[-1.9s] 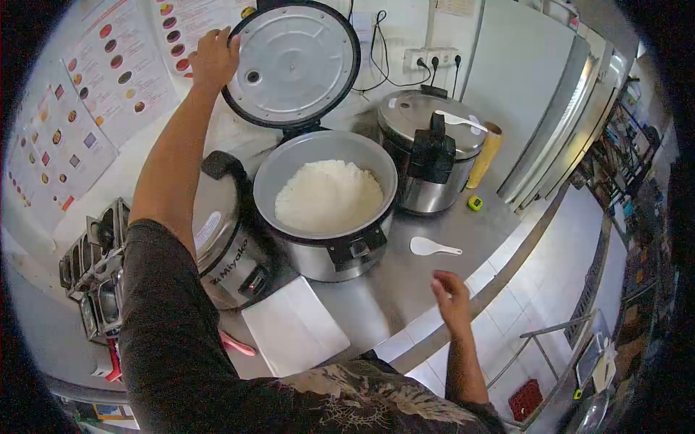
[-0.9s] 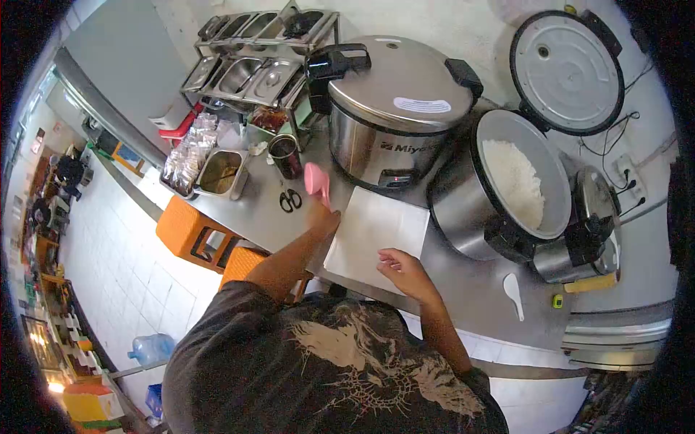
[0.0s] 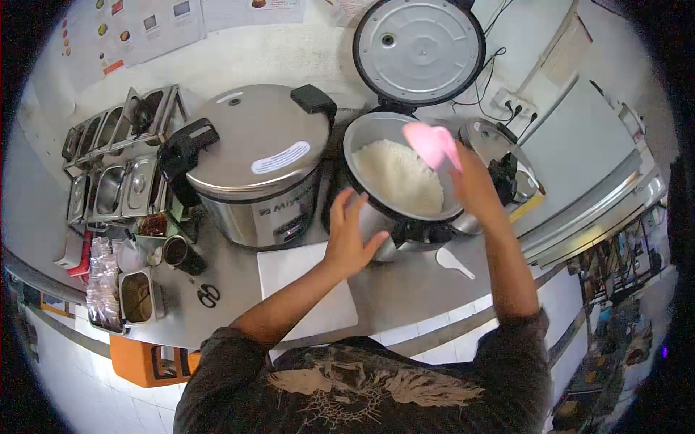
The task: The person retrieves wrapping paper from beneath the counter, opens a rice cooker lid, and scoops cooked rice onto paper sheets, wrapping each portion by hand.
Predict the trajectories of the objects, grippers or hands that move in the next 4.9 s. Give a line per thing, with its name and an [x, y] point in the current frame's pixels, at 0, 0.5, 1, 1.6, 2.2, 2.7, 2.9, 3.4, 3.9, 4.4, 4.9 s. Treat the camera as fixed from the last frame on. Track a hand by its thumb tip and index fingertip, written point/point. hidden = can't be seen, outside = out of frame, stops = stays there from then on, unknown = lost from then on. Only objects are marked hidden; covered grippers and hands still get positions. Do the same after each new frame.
pink plastic scoop: [433, 145] [404, 165] [382, 171] [392, 175] [423, 168] [421, 198] [402, 190] [400, 162] [398, 139] [380, 164] [411, 158]
left hand: [384, 236]/[362, 197] [389, 225]/[343, 184] [388, 230]/[341, 187] [387, 226]/[342, 182] [388, 226]/[341, 186] [387, 227]/[343, 188] stops
right hand: [454, 166]/[454, 141] [419, 171]/[420, 166] [402, 167]/[404, 164] [409, 184]/[408, 183] [435, 173]/[437, 166] [441, 207]/[437, 202] [427, 190]/[419, 186] [414, 171]/[413, 167] [419, 141]/[413, 133] [397, 166]/[386, 160] [424, 155]/[421, 148]

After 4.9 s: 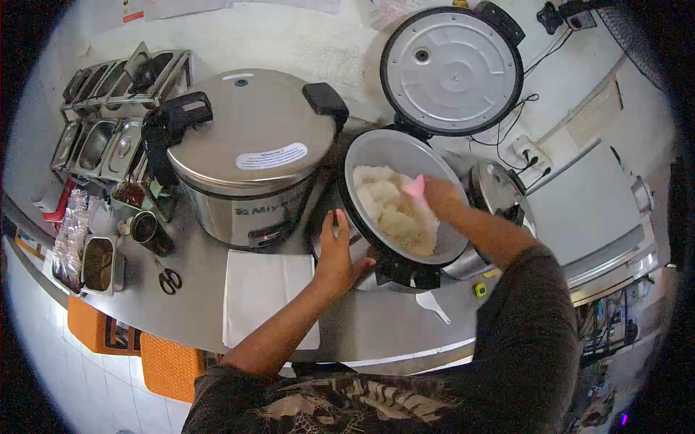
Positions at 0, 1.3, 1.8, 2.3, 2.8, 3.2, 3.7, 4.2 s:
pink plastic scoop: [415, 188] [406, 175] [465, 200] [359, 335] [365, 330] [357, 330] stops
dark metal tumbler with straw: [151, 233] [151, 233] [151, 233] [151, 227] [64, 363] hidden hidden hidden
left hand: [368, 262]/[337, 208] [359, 265]/[335, 222] [194, 292]/[183, 289] [156, 238]/[126, 211] unknown
right hand: [430, 188]/[428, 179] [423, 175]/[423, 169] [482, 229]/[484, 202] [361, 361]/[360, 353] [335, 334]/[335, 324] [312, 319]/[310, 308] [309, 315]/[304, 306] [314, 313]/[304, 304]

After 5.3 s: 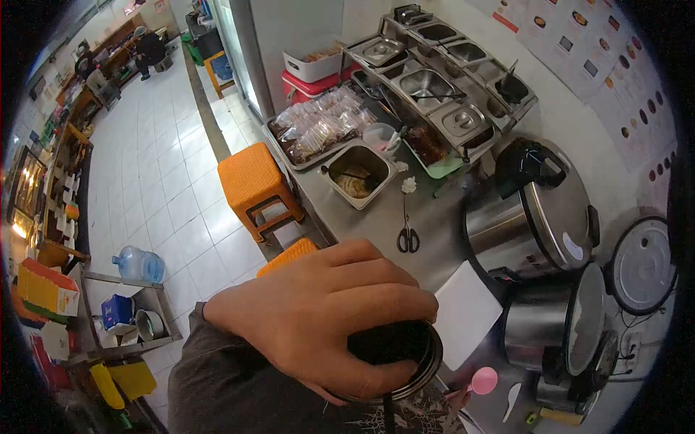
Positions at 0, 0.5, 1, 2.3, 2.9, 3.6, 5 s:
pink plastic scoop: [483, 381] [483, 381] [483, 383] [484, 383] [484, 383] [482, 380] [482, 365]
dark metal tumbler with straw: [393, 356] [393, 362] [402, 298] [446, 212] stops
metal tray of plastic packets: [319, 125] [319, 125] [319, 125] [319, 125] [319, 125] [308, 136] [300, 42]
left hand: [396, 374]/[431, 311] [398, 380]/[439, 330] [393, 339]/[442, 291] [340, 212]/[339, 216] [296, 172]/[292, 176] [270, 157]/[274, 163] [274, 59]/[277, 66]
right hand: [473, 392]/[467, 382] [471, 387]/[462, 377] [469, 390]/[465, 387] [471, 388]/[473, 385] [471, 393]/[468, 384] [469, 390]/[468, 379] [442, 394]/[448, 402]

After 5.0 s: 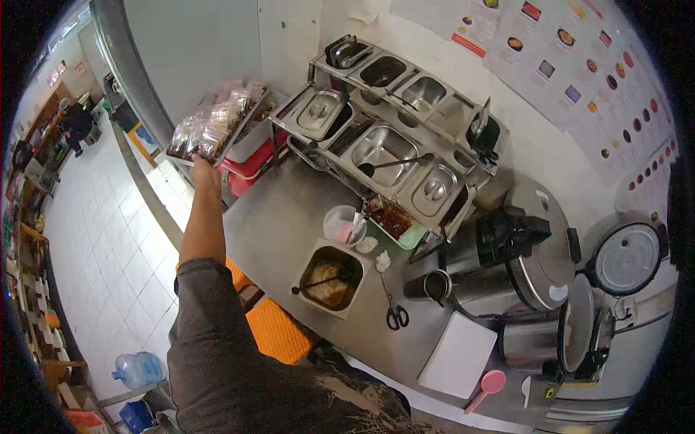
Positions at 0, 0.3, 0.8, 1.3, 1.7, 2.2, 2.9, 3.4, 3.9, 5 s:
pink plastic scoop: [490, 385] [490, 385] [490, 385] [490, 385] [490, 385] [490, 385] [490, 385] [491, 384] [493, 385] [513, 399]
metal tray of plastic packets: [217, 122] [241, 106] [249, 107] [243, 123] stops
steel food pan with spoon: [330, 279] [330, 279] [330, 279] [330, 279] [330, 279] [330, 279] [318, 265] [264, 209] [268, 216] [268, 216]
left hand: [193, 152]/[200, 157] [213, 132]/[219, 142] [216, 134]/[215, 144] [201, 147]/[209, 151] [206, 263]/[210, 264] [294, 352]/[296, 353] [310, 278]/[307, 278] [255, 226]/[255, 230] [340, 292]/[340, 289] [561, 377]/[563, 375]
right hand: [462, 419]/[470, 422] [455, 410]/[463, 413] [454, 410]/[461, 412] [457, 412]/[464, 413] [464, 421]/[471, 420] [489, 416]/[490, 413] [488, 428]/[492, 424] [480, 400]/[483, 397] [457, 387]/[477, 384] [506, 407]/[505, 402]

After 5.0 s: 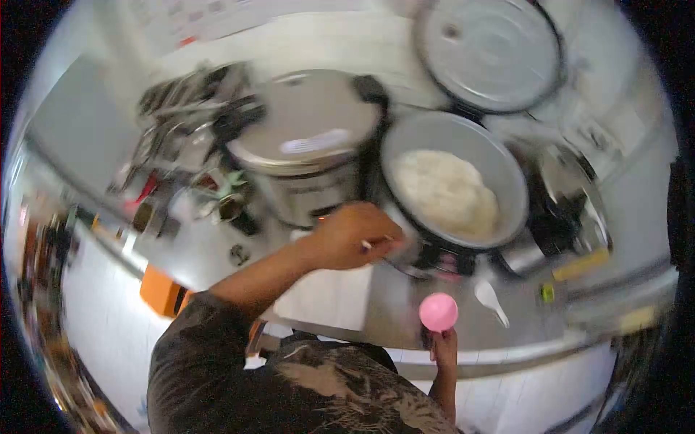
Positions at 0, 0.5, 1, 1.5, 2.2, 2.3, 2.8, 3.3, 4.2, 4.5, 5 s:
pink plastic scoop: [439, 314] [502, 319] [548, 290] [520, 323] [462, 163] [454, 160] [439, 204] [487, 177] [455, 197] [477, 194] [479, 196]
white rice paddle: [490, 299] [490, 299] [490, 299] [514, 287] [372, 190] [385, 193] [387, 177] [415, 145] [396, 168] [434, 168] [472, 187]
portion of cooked rice: hidden hidden hidden hidden hidden hidden hidden [478, 166] [445, 191] [476, 181] [485, 181]
left hand: [392, 248]/[395, 242] [488, 230]/[482, 220] [506, 324]/[499, 304] [453, 348]/[449, 334] [381, 214]/[379, 220] [390, 219]/[389, 225] [390, 208]/[388, 215] [389, 175]/[390, 166] [381, 198]/[379, 199] [405, 190]/[410, 176] [445, 212]/[459, 199]
right hand: [433, 329]/[434, 321] [493, 335]/[494, 328] [533, 286]/[534, 285] [500, 322]/[497, 320] [479, 165]/[481, 153] [471, 163]/[472, 156] [459, 210]/[457, 204] [500, 212]/[496, 210] [478, 212]/[488, 221] [490, 225]/[481, 230] [481, 236]/[471, 232]

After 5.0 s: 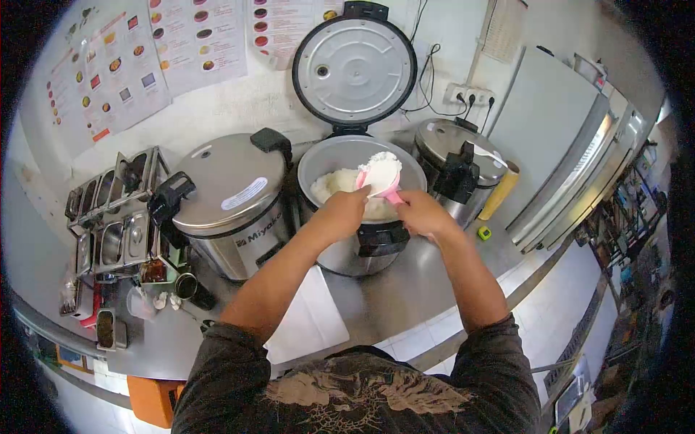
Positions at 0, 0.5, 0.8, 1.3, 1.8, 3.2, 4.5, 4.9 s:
pink plastic scoop: [383, 181] [390, 183] [389, 184] [394, 178] [411, 183] [419, 209] [358, 294] [362, 298]
white rice paddle: [376, 178] [360, 150] [384, 178] [386, 174] [378, 154] hidden hidden hidden
portion of cooked rice: [383, 169] [390, 177] [388, 175] [393, 170] [409, 179] [416, 205] [294, 318] [294, 318]
left hand: [365, 202]/[370, 190] [345, 159]/[351, 154] [366, 193]/[373, 183] [367, 189]/[375, 178] [366, 177]/[370, 167] [360, 189]/[350, 182] [275, 347]/[275, 344] [276, 347]/[276, 343]
right hand: [399, 206]/[390, 209] [410, 205]/[402, 211] [406, 206]/[402, 213] [411, 204]/[406, 209] [429, 207]/[421, 208] [446, 232]/[435, 223] [372, 311]/[373, 293] [321, 344]/[315, 334]

